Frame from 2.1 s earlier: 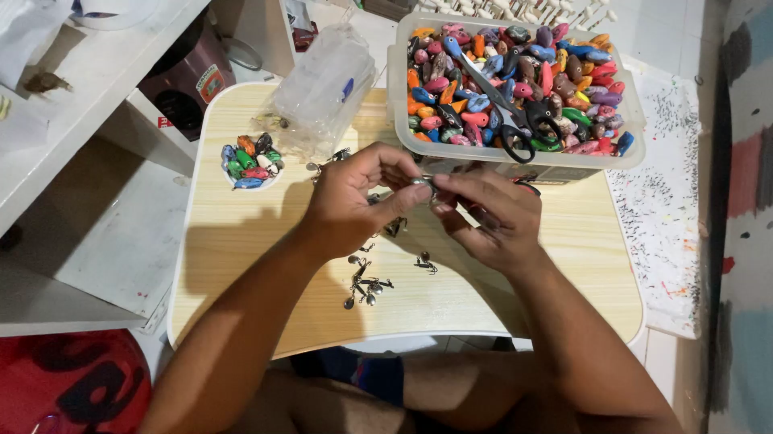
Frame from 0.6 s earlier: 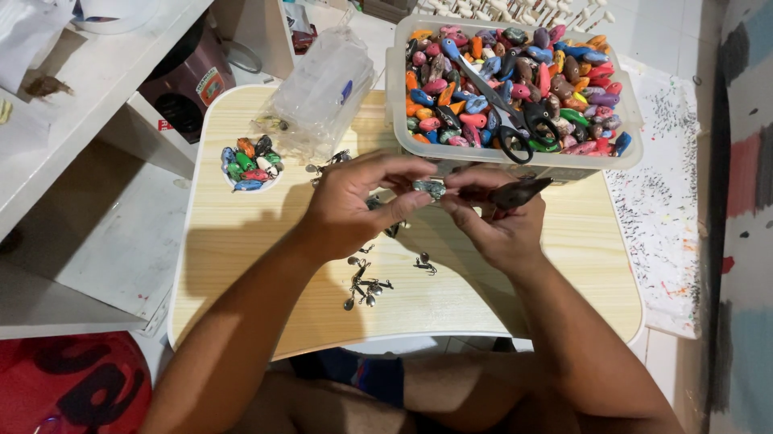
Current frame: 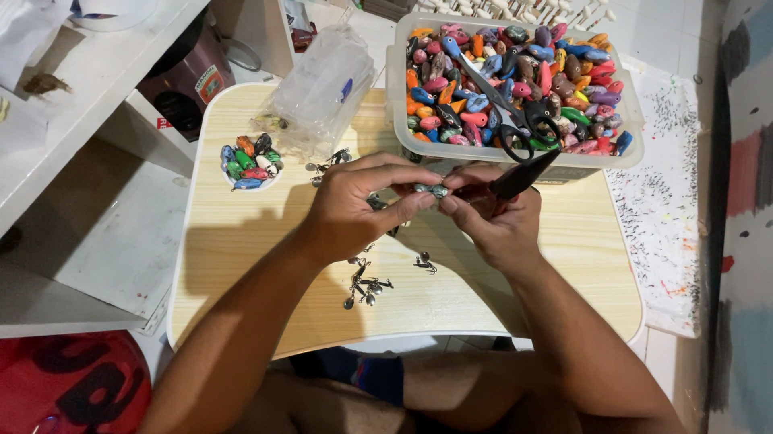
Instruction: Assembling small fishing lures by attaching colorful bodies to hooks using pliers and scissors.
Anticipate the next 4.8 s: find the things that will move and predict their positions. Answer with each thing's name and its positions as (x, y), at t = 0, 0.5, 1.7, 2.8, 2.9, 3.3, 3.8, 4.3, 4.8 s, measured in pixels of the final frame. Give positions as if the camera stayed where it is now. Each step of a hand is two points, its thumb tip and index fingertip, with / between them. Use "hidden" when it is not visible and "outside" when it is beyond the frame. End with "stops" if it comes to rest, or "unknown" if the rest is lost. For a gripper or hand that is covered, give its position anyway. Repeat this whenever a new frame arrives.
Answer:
green speckled lure body: (431, 190) hidden (427, 186) (412, 184) (413, 184) (415, 187) stops
red-handled needle-nose pliers: (505, 187) (475, 223) (489, 209) (457, 175) (457, 175) (464, 179) (478, 206) (471, 210) (476, 213)
left hand: (427, 200)/(436, 180) (420, 200)/(423, 180) (410, 184)/(427, 167) (423, 196)/(422, 161) (420, 197)/(421, 163) (415, 198)/(423, 169) (420, 209)/(424, 185) (421, 212)/(423, 190) (421, 220)/(423, 195)
right hand: (444, 201)/(452, 182) (429, 213)/(430, 183) (437, 197)/(446, 182) (431, 200)/(427, 188) (435, 197)/(428, 186) (448, 195)/(451, 187) (483, 211)/(464, 191) (482, 218)/(461, 198) (483, 220)/(469, 204)

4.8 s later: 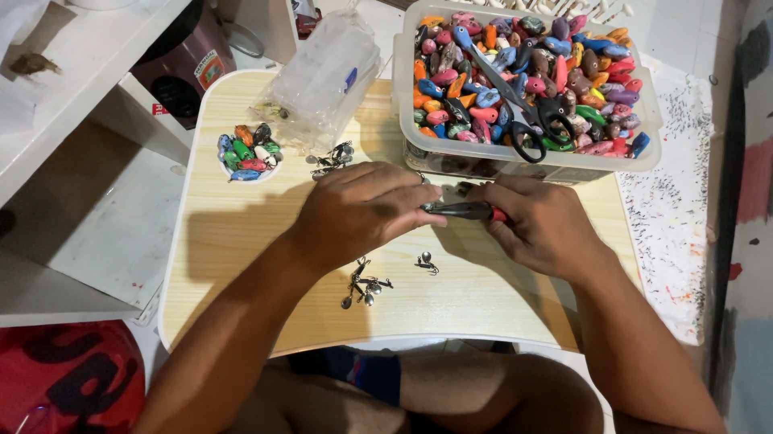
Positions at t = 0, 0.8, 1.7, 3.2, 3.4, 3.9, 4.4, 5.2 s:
green speckled lure body: (424, 189) (424, 187) (436, 173) (439, 192) (439, 192) (444, 191) stops
red-handled needle-nose pliers: (486, 212) (477, 205) (516, 170) (524, 200) (518, 203) (517, 214) (515, 218) (510, 220)
left hand: (429, 218)/(432, 193) (434, 208)/(434, 187) (418, 179)/(436, 154) (433, 199)/(448, 182) (432, 198)/(444, 179) (430, 192)/(450, 162) (432, 191)/(453, 162) (433, 194)/(466, 156)
right hand: (493, 220)/(478, 203) (475, 208)/(483, 197) (431, 192)/(447, 152) (449, 205)/(464, 186) (447, 206)/(464, 189) (447, 211)/(471, 199) stops

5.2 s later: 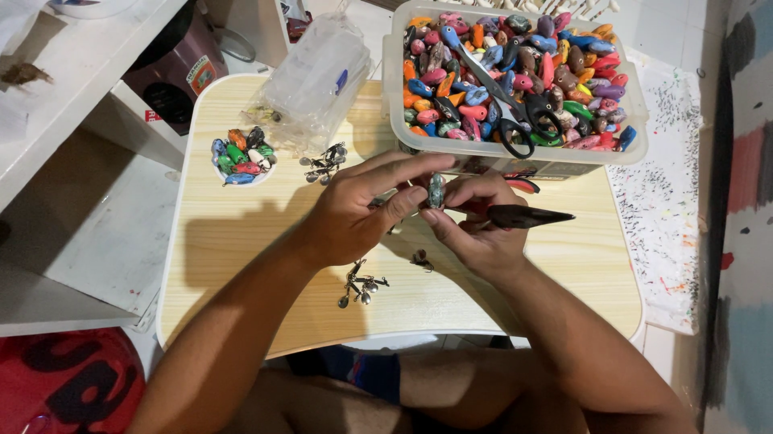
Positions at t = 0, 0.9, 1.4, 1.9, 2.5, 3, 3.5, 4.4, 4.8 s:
green speckled lure body: (436, 190) (413, 176) (413, 171) (412, 187) (416, 187) (416, 187) (414, 189) (418, 192) (420, 184)
red-handled needle-nose pliers: (498, 216) (494, 187) (481, 166) (486, 203) (482, 203) (484, 203) (481, 205) (482, 204) (471, 191)
left hand: (419, 192)/(449, 154) (429, 200)/(428, 147) (421, 194)/(424, 142) (422, 205)/(427, 175) (423, 208)/(428, 188) (419, 209)/(426, 188) (419, 212)/(427, 188) (428, 214)/(427, 195) (400, 187)/(407, 167)
right hand: (432, 212)/(458, 200) (428, 193)/(445, 182) (466, 190)/(454, 181) (499, 214)/(494, 192) (491, 211)/(488, 193) (497, 212)/(494, 188) (494, 214)/(491, 197) (498, 188)/(500, 185) (490, 192)/(490, 180)

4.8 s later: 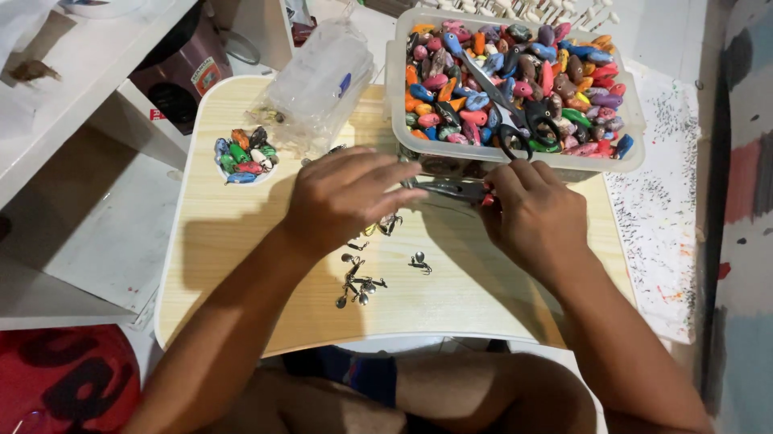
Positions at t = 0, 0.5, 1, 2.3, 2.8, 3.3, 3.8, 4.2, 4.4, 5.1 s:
red-handled needle-nose pliers: (475, 193) (486, 221) (502, 211) (502, 218) (502, 215) (476, 236) (487, 221) (513, 204) (510, 204) (484, 230)
left hand: (406, 188)/(413, 168) (415, 185)/(431, 153) (424, 199)/(433, 178) (424, 193)/(440, 167) (426, 196)/(436, 171) (422, 192)/(424, 175) (420, 196)/(424, 176) (421, 199)/(428, 180) (421, 198)/(427, 179) (414, 187)/(418, 167)
right hand: (493, 194)/(494, 182) (429, 198)/(443, 179) (439, 201)/(448, 178) (442, 206)/(454, 190) (439, 201)/(451, 184) (431, 206)/(433, 176) (444, 198)/(441, 174) (445, 198)/(447, 178) (439, 203)/(445, 182) (433, 207)/(437, 177)

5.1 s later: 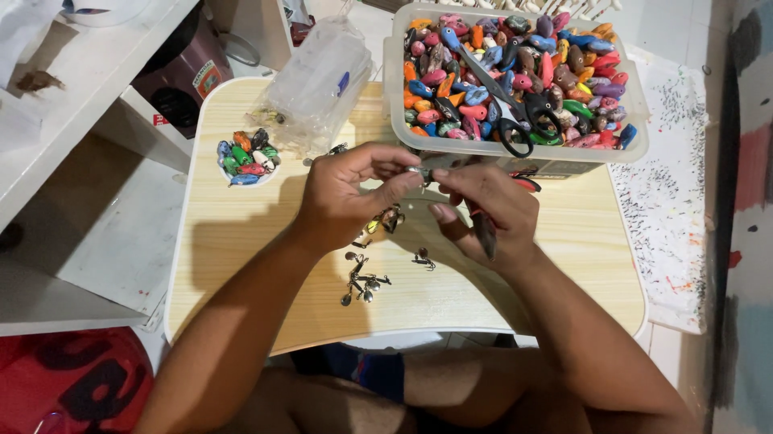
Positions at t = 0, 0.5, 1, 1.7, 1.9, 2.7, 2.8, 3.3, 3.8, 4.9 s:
green speckled lure body: (419, 174) (373, 191) (368, 201) hidden hidden hidden hidden hidden hidden hidden
red-handled needle-nose pliers: (482, 224) (451, 190) (438, 206) (451, 228) (452, 225) (450, 226) (449, 229) (458, 226) stops
thin metal wire: hidden (406, 200) (406, 200) (406, 200) (406, 200) (406, 200) (406, 200) (408, 180) (425, 180) (414, 182)
left hand: (412, 182)/(416, 163) (366, 198)/(373, 190) (344, 187)/(345, 191) (378, 193)/(383, 185) (387, 198)/(385, 190) (389, 190)/(390, 178) (388, 187)/(390, 175) (391, 183)/(393, 173) (388, 194)/(382, 187) (398, 206)/(391, 207)
right hand: (432, 203)/(436, 172) (442, 203)/(433, 195) (448, 226)/(464, 203) (468, 245)/(471, 221) (467, 245)/(465, 220) (456, 246)/(459, 224) (445, 230)/(453, 207) (416, 200)/(413, 191) (442, 186)/(440, 172) (432, 186)/(423, 180)

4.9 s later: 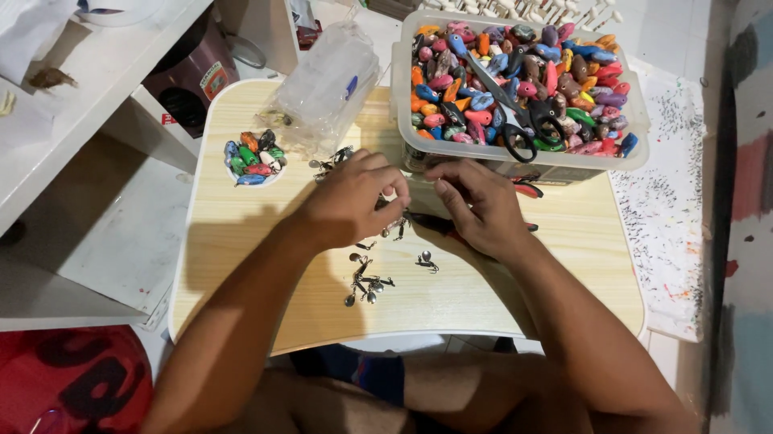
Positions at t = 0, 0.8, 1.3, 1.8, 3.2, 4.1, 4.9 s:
red-handled needle-nose pliers: (459, 229) (460, 214) (482, 229) stops
thin metal wire: (419, 180) (431, 184) (425, 179) hidden (423, 153) (421, 144) (410, 152)
metal hook with spinner blade: hidden (401, 220) (404, 209) (417, 210) (409, 176) hidden hidden
left hand: (401, 204)/(395, 205) (408, 223)/(395, 214) (415, 213)/(410, 212) (426, 191)/(423, 190) (408, 160)/(419, 143) (406, 146)/(410, 128) (419, 172)/(409, 118)
right hand: (437, 185)/(428, 178) (445, 222)/(447, 200) (447, 195)/(440, 182) (430, 199)/(432, 191) (505, 153)/(482, 157) (515, 162)/(483, 169) (428, 164)/(415, 149)

